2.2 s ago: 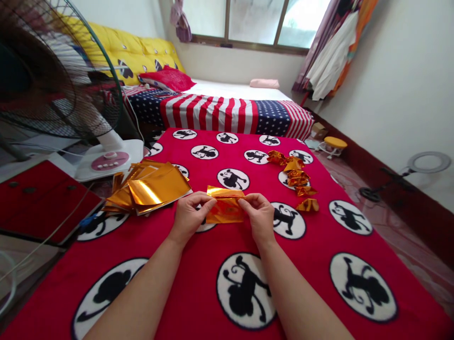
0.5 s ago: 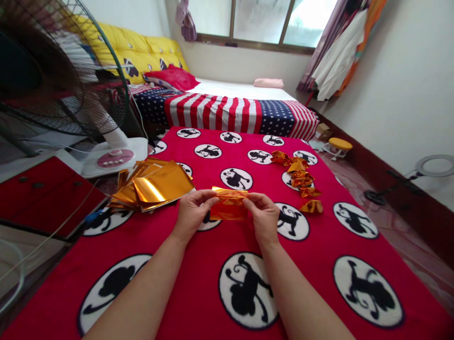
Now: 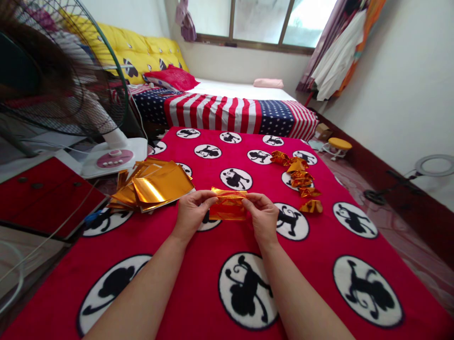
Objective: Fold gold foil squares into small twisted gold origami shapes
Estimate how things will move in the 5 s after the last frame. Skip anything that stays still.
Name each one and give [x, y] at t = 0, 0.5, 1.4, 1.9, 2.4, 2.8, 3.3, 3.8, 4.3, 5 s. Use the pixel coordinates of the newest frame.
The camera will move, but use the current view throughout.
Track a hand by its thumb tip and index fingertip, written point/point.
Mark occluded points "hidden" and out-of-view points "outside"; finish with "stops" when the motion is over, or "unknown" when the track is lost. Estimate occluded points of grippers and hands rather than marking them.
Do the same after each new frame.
gold foil sheet: [228, 204] [228, 203] [229, 212] [228, 214] stops
left hand: [218, 199]/[216, 196] [215, 198]/[215, 198] [219, 198]/[219, 200] [226, 203]/[222, 197] [226, 203]/[224, 204] [228, 205]/[227, 207] [228, 209]/[227, 200] [225, 211]/[222, 192] [219, 207]/[214, 190] [228, 206]/[226, 207]
right hand: [243, 199]/[247, 196] [243, 199]/[247, 198] [243, 198]/[245, 201] [240, 200]/[241, 203] [239, 201]/[241, 203] [231, 208]/[235, 201] [232, 208]/[237, 200] [230, 209]/[238, 200] [233, 206]/[243, 197] [232, 205]/[241, 198]

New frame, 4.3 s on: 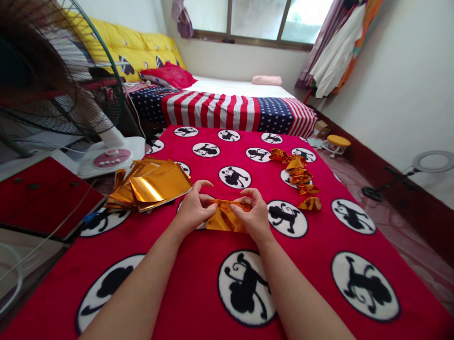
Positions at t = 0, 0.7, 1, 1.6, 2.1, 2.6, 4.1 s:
gold foil sheet: [226, 215] [226, 214] [225, 215] [223, 211] [231, 208] [231, 216] [225, 219]
left hand: [217, 205]/[212, 188] [227, 204]/[224, 205] [227, 206]/[224, 206] [221, 202]/[218, 202] [210, 192]/[211, 204] [220, 200]/[216, 193] [222, 207]/[222, 209]
right hand: [231, 205]/[242, 196] [231, 204]/[240, 196] [231, 205]/[239, 196] [238, 204]/[244, 196] [248, 201]/[253, 194] [248, 202]/[246, 201] [231, 201]/[233, 201]

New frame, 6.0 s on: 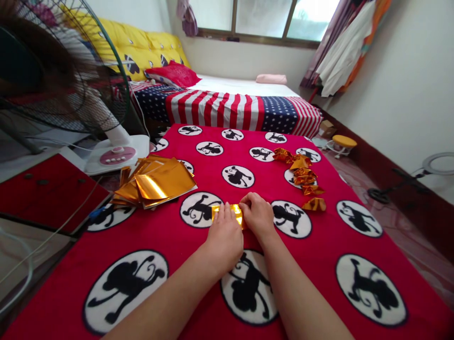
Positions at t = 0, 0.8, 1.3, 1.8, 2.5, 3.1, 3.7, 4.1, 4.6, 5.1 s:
gold foil sheet: [229, 214] [230, 217] [226, 216] [228, 214] [226, 213] [227, 206] [230, 206] [229, 194] [230, 192] [227, 195]
left hand: [238, 231]/[238, 214] [224, 212]/[217, 202] [219, 203]/[216, 207] [219, 202]/[216, 206] [218, 201]/[215, 205] [218, 195]/[217, 196] [217, 191]/[218, 195] [221, 195]/[218, 192] [218, 190]/[219, 203] [222, 196]/[221, 195]
right hand: [243, 203]/[242, 204] [243, 203]/[242, 203] [238, 199]/[235, 198] [201, 224]/[223, 202] [207, 224]/[225, 201] [244, 196]/[241, 194] [246, 195]/[242, 197] [244, 197]/[242, 194] [249, 202]/[240, 200] [250, 201]/[240, 194]

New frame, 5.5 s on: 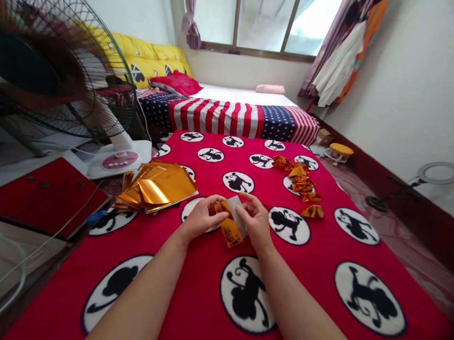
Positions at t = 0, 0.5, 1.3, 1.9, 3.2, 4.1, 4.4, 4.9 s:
gold foil sheet: [233, 220] [227, 197] [229, 199] [229, 203] stops
left hand: [231, 215]/[230, 206] [208, 188]/[216, 185] [213, 205]/[225, 190] [212, 210]/[228, 204] [220, 205]/[217, 208] [219, 207]/[215, 192] [219, 206]/[220, 200] [221, 209]/[216, 203]
right hand: [236, 206]/[240, 194] [241, 204]/[242, 198] [237, 213]/[237, 196] [248, 213]/[235, 206] [240, 204]/[244, 203] [241, 206]/[244, 203] [240, 206]/[246, 200] [239, 210]/[242, 210]

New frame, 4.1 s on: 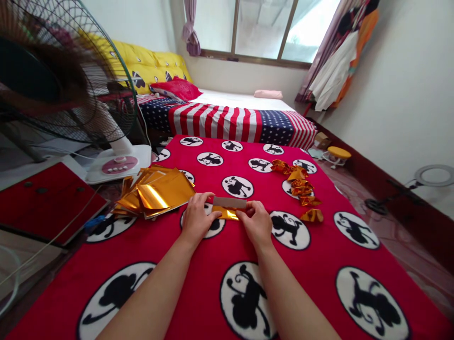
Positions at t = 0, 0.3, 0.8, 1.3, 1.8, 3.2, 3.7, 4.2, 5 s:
left hand: [218, 211]/[215, 196] [219, 211]/[220, 205] [221, 214]/[216, 208] [221, 217]/[222, 215] [219, 214]/[220, 214] [223, 205]/[218, 213] stops
right hand: [240, 211]/[244, 208] [240, 211]/[245, 205] [239, 215]/[241, 215] [237, 220]/[237, 219] [241, 219]/[240, 218] [245, 212]/[247, 217] [244, 214]/[245, 221] [246, 210]/[249, 217] [246, 209]/[249, 217]

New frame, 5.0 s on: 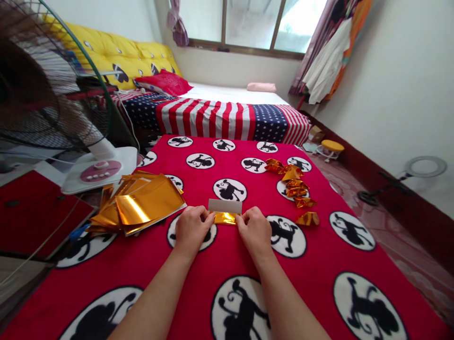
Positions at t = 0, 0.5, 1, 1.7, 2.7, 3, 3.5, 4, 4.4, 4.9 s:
left hand: [212, 213]/[207, 222] [212, 212]/[205, 223] [212, 212]/[205, 222] [211, 212]/[205, 210] [213, 214]/[210, 211] [212, 214]/[211, 212] [213, 212]/[212, 212] [212, 215]/[209, 213] [213, 215]/[219, 216] [220, 219]/[219, 215]
right hand: [239, 215]/[242, 224] [239, 215]/[242, 224] [239, 215]/[242, 224] [241, 214]/[243, 212] [240, 215]/[244, 209] [241, 214]/[243, 208] [241, 212]/[239, 214] [239, 214]/[238, 216] [240, 214]/[237, 211] [234, 217]/[233, 218]

